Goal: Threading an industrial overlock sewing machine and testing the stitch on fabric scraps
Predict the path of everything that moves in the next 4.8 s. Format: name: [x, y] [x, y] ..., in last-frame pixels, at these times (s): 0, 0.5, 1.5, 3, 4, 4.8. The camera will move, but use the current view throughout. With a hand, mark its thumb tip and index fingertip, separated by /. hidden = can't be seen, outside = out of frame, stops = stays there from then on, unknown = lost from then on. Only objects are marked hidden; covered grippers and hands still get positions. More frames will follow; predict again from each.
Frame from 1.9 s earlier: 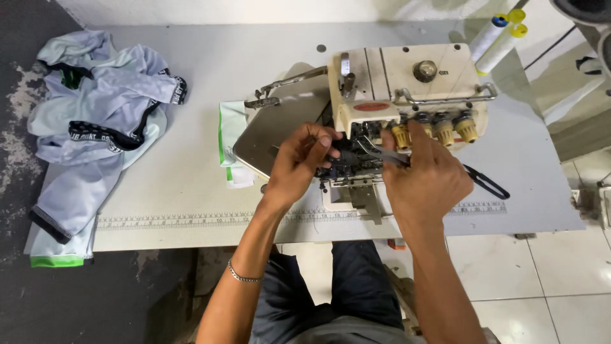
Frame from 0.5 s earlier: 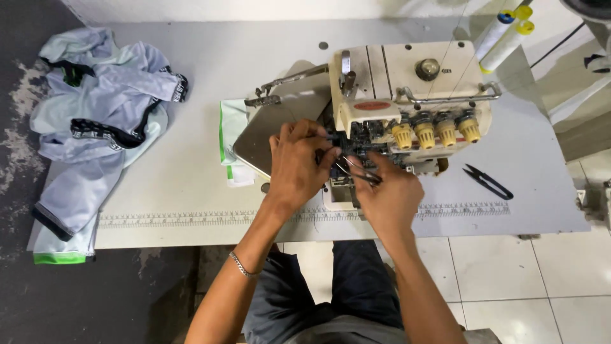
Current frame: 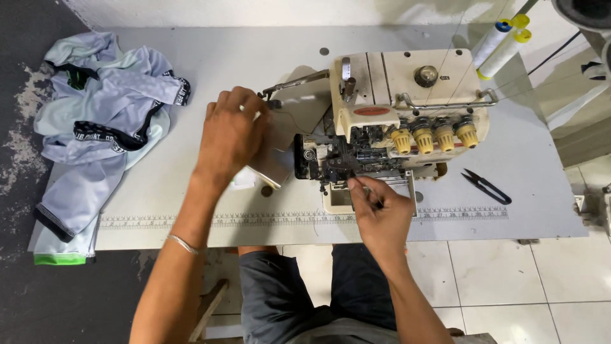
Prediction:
metal tweezers: [368, 194] [364, 225] [369, 257] [502, 157] [500, 167] [500, 167]
black thread snips: [487, 187] [487, 187] [487, 187] [487, 187] [477, 186] [361, 199]
dark sewing thread: [291, 117] [334, 198] [289, 175] [272, 121] [358, 189] [354, 206]
left hand: [266, 119]/[261, 114] [335, 171]/[349, 159] [284, 176]/[285, 172] [268, 121]/[268, 121] [359, 194]/[363, 169] [353, 215]/[357, 175]
right hand: [352, 186]/[353, 182] [342, 215]/[343, 216] [350, 261]/[350, 251] [505, 166]/[511, 177] [483, 193]/[486, 184] [358, 201]/[352, 197]

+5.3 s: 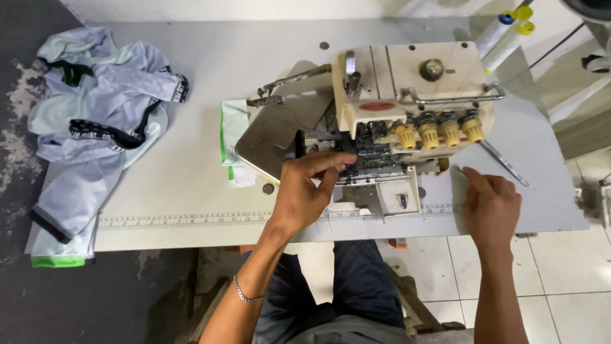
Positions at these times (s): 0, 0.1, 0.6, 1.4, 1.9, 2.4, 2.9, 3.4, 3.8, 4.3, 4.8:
metal tweezers: [503, 162] [503, 162] [498, 159] [526, 164] [397, 207] [379, 204] [380, 204] [375, 199] [372, 198] [372, 201] [366, 180]
dark sewing thread: [348, 164] [352, 166] [358, 162] [345, 203] [366, 202] [364, 196] [365, 195] [358, 186] [351, 182] [350, 185] [352, 164]
left hand: [331, 170]/[353, 157] [349, 167]/[355, 158] [354, 162]/[360, 156] [342, 209]/[350, 214] [363, 204]/[365, 198] [364, 202]/[366, 193] [366, 201]/[366, 193] [360, 183]/[333, 148] [349, 178]/[324, 145] [348, 183]/[324, 148] [298, 158]/[292, 141]
right hand: [482, 190]/[466, 171] [469, 185]/[468, 167] [497, 163]/[501, 153] [521, 151]/[516, 143] [394, 221]/[393, 199] [382, 217]/[382, 207] [384, 215]/[384, 208] [399, 204]/[386, 204] [382, 210]/[387, 198] [387, 208]/[388, 204] [402, 194]/[400, 191]

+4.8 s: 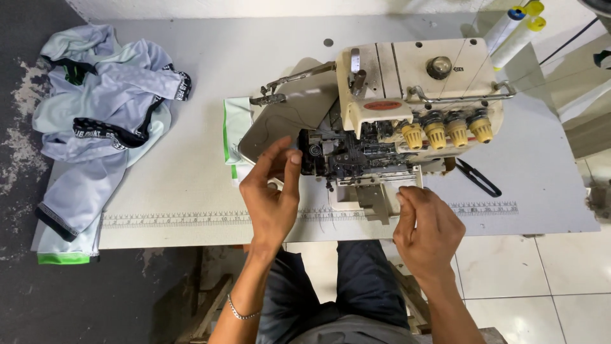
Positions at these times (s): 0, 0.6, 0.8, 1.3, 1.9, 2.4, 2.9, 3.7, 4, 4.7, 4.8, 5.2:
metal tweezers: [366, 179] [360, 158] [362, 159] [363, 160] [364, 160] [364, 160] [363, 160] [363, 157] [366, 169] [429, 202] [419, 200] [386, 174]
dark sewing thread: [351, 163] [353, 142] [356, 143] [357, 142] [359, 142] [358, 143] [358, 141] [356, 139] [350, 138] [295, 126] [282, 126] hidden
left hand: [297, 156]/[291, 140] [318, 136]/[313, 121] [319, 139]/[317, 122] [331, 151]/[327, 105] [337, 146]/[333, 109] [337, 146]/[334, 108] [337, 145]/[335, 107] [348, 140]/[339, 100] [352, 146]/[340, 105] [274, 157]/[282, 124] [264, 155]/[264, 125] [317, 153]/[317, 132]
right hand: [403, 193]/[400, 190] [364, 176]/[363, 174] [364, 177]/[362, 174] [366, 177]/[364, 174] [366, 177]/[365, 174] [369, 177]/[365, 174] [367, 175]/[364, 173] [367, 174]/[364, 172] [367, 179]/[372, 172] [425, 202]/[431, 197] [411, 201]/[420, 194] [383, 173]/[390, 167]

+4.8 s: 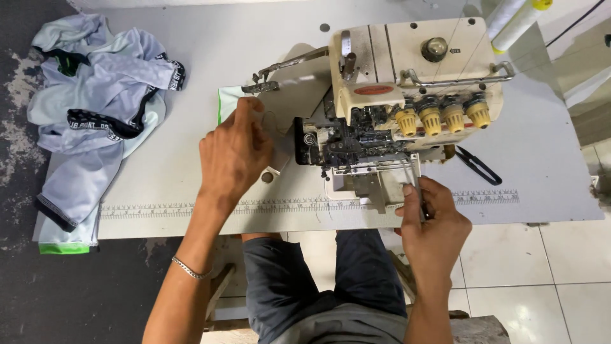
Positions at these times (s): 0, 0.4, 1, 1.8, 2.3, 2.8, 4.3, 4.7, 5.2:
metal tweezers: [418, 187] [384, 161] [366, 149] [389, 170] [276, 194] hidden [363, 157] stops
steel cloth plate: [286, 110] [286, 110] [286, 110] [286, 110] [277, 128] [317, 112] stops
dark sewing thread: [277, 113] hidden hidden [288, 97] [292, 91] [294, 110] [284, 125] stops
left hand: [260, 143]/[258, 112] [313, 140]/[313, 118] [337, 141]/[332, 139] [257, 89]/[257, 85] [260, 73]/[269, 80] [282, 105]/[294, 105] [270, 121]/[277, 124] stops
right hand: [410, 188]/[419, 181] [380, 160]/[388, 154] [370, 156]/[370, 152] [380, 182]/[386, 172] [299, 185]/[277, 165] [445, 183]/[449, 172] [364, 178]/[369, 156] [362, 176]/[366, 153] [363, 171]/[372, 167]

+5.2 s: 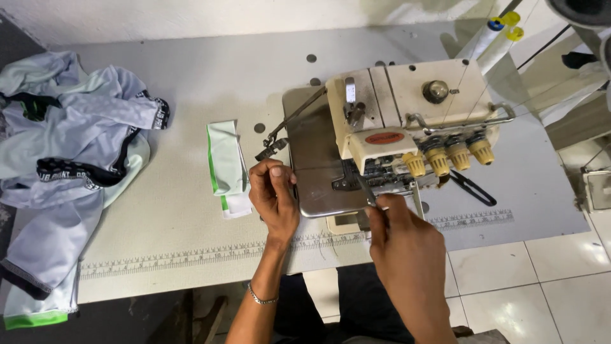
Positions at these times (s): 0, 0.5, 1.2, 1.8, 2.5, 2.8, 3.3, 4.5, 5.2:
metal tweezers: [370, 197] [384, 238] [403, 211] [417, 209] [414, 219] [416, 237] [409, 203] [468, 281] [437, 288]
metal presser foot arm: [290, 118] [290, 118] [290, 118] [290, 118] [290, 118] [290, 118] [290, 118] [290, 118] [308, 109]
dark sewing thread: [288, 172] [288, 173] [294, 176] hidden hidden hidden [278, 203] stops
left hand: [275, 170]/[281, 170] [275, 170]/[281, 168] [271, 170]/[282, 167] [324, 169]/[314, 160] [347, 188]/[343, 164] [339, 187]/[341, 159] [336, 191]/[339, 164] [337, 196]/[322, 160] [302, 136]/[295, 93]
right hand: [372, 212]/[381, 207] [370, 218]/[364, 202] [390, 207]/[385, 195] [394, 202]/[389, 196] [382, 207]/[372, 202] [385, 219]/[371, 206] [398, 210]/[395, 189] [463, 261]/[450, 266] [414, 274]/[410, 265]

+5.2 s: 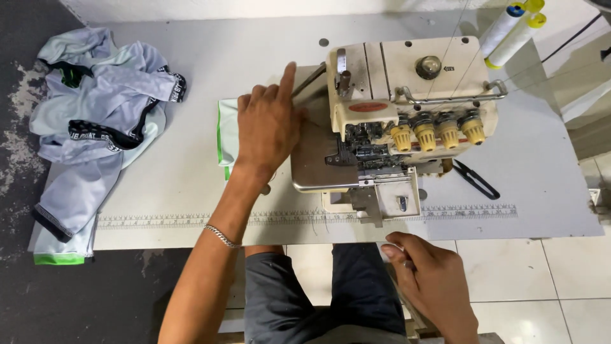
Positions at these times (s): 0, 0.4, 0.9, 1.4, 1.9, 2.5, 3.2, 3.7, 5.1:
metal tweezers: [401, 255] [398, 243] hidden hidden hidden hidden [519, 157] stops
metal presser foot arm: [304, 85] [315, 87] [331, 136] [337, 147] [338, 155] [340, 149] stops
cream hinged looper cover: [390, 199] [390, 199] [390, 199] [390, 199] [390, 199] [390, 199] [390, 199] [381, 195] [397, 160]
white fabric strips with green edge: [228, 137] [228, 137] [228, 137] [228, 137] [228, 137] [228, 137] [228, 137] [222, 141] [252, 150]
left hand: [297, 112]/[291, 68] [311, 103]/[303, 127] [317, 126]/[326, 100] [367, 39]/[362, 52] [360, 70]/[368, 75] [314, 28]/[308, 23] [236, 167]/[234, 154] [233, 166]/[233, 155] [142, 139]/[111, 107]
right hand: [391, 250]/[391, 243] [385, 238]/[387, 233] [331, 164]/[332, 156] [352, 174]/[341, 165] [345, 167]/[348, 157] [501, 147]/[510, 137] [422, 221]/[430, 200] [376, 214]/[383, 208] [242, 235]/[241, 216]

